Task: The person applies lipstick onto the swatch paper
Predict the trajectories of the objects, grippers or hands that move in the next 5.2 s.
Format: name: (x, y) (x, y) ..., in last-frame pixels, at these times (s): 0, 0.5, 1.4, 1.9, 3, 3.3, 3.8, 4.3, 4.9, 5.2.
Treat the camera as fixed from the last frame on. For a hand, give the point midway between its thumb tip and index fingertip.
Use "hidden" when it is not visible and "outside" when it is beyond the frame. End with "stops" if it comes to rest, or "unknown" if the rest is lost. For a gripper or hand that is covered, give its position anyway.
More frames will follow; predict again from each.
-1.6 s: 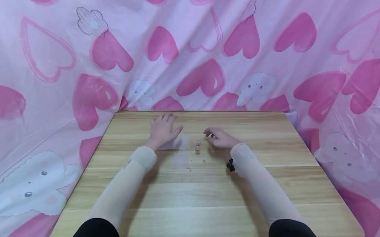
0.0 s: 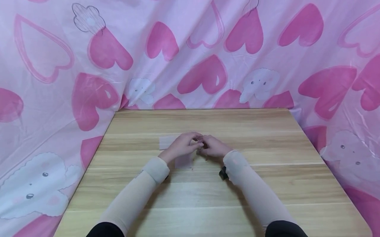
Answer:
rose-gold lipstick tube: (200, 146) (200, 145) (200, 143) (199, 142) (200, 142) (201, 143) (201, 142) (202, 141) (203, 139) (202, 137)
clear lipstick cap: (200, 140) (200, 140) (199, 139) (199, 137) (200, 132) (202, 127) stops
left hand: (203, 141) (202, 140) (202, 140) (202, 140) (201, 132) (203, 127) (202, 130) (201, 129) (198, 130) (200, 136)
right hand: (197, 150) (196, 145) (198, 146) (198, 145) (199, 147) (199, 147) (199, 147) (200, 147) (202, 145) (200, 143)

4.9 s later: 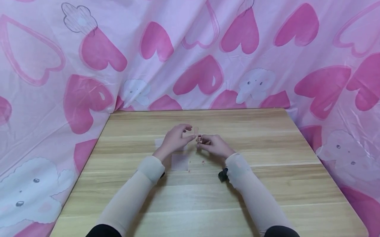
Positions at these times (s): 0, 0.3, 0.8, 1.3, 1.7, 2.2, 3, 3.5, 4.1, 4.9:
rose-gold lipstick tube: (200, 140) (199, 139) (196, 137) (194, 136) stops
right hand: (198, 147) (196, 144) (193, 142) stops

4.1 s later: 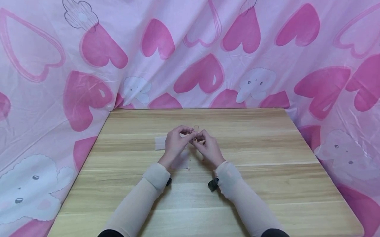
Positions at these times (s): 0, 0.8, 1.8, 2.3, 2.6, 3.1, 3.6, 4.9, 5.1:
left hand: (194, 132) (194, 132) (194, 132) (193, 133) (193, 133) (193, 132) (185, 133) (161, 145) (162, 145)

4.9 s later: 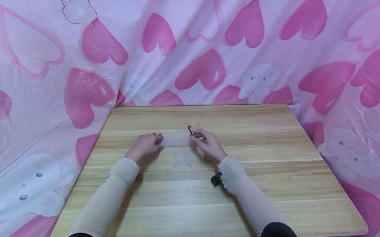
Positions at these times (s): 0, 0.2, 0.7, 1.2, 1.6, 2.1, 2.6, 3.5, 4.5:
rose-gold lipstick tube: (192, 132) (191, 131) (187, 132) (181, 133) (181, 134) (175, 135) (172, 134) (171, 135) (169, 141)
right hand: (191, 137) (191, 137) (187, 138) (183, 138) (182, 139) (177, 139) (173, 136) (170, 136) (169, 143)

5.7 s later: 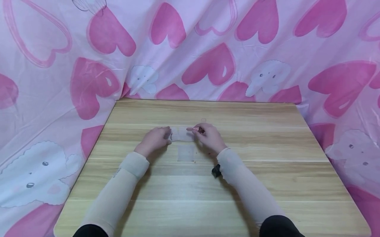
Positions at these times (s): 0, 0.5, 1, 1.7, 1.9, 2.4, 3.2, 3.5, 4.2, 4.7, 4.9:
left hand: (171, 137) (185, 134) stops

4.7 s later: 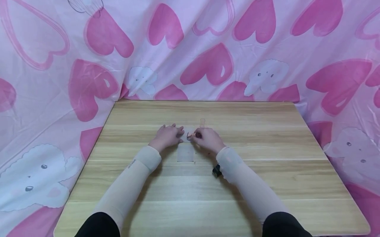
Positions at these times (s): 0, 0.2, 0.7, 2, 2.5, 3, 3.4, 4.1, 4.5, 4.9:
rose-gold lipstick tube: (192, 136) (193, 136) (194, 135) (194, 142) (194, 143) (193, 143) (193, 144) (194, 146) (193, 147) (193, 150)
left hand: (184, 137) (184, 137) (184, 136) (181, 153) stops
right hand: (192, 138) (192, 139) (195, 137) (195, 143) (194, 145) (193, 145) (193, 146) (194, 148) (193, 149) (193, 151)

